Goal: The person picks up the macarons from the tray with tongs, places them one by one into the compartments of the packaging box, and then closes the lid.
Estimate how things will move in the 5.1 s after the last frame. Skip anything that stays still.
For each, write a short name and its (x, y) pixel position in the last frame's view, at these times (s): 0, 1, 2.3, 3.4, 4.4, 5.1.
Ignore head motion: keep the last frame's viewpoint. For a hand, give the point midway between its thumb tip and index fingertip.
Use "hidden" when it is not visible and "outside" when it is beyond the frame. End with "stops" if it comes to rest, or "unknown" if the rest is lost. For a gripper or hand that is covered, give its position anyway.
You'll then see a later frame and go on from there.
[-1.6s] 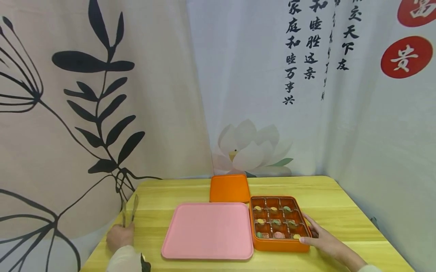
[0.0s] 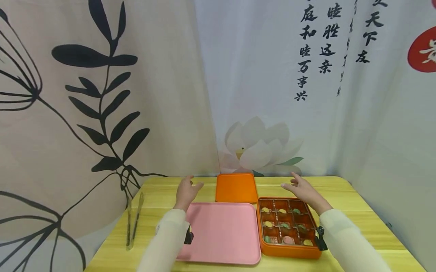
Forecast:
orange square box lid: (236, 188) (236, 188) hidden (246, 178) (266, 175) (269, 174)
left hand: (193, 179) (209, 186) unknown
right hand: (280, 178) (264, 181) (266, 183) (262, 176) (284, 172) (293, 167)

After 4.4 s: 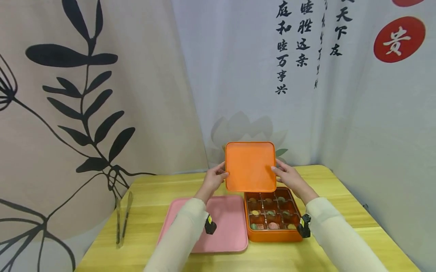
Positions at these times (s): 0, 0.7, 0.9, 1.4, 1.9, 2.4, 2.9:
orange square box lid: (251, 167) (253, 166) (254, 167) (261, 172) (264, 188) (272, 202) (274, 208)
left hand: (221, 167) (222, 163) (222, 164) (232, 172) (236, 186) (244, 208) (246, 216)
right hand: (267, 163) (274, 158) (274, 160) (279, 165) (280, 187) (287, 204) (288, 211)

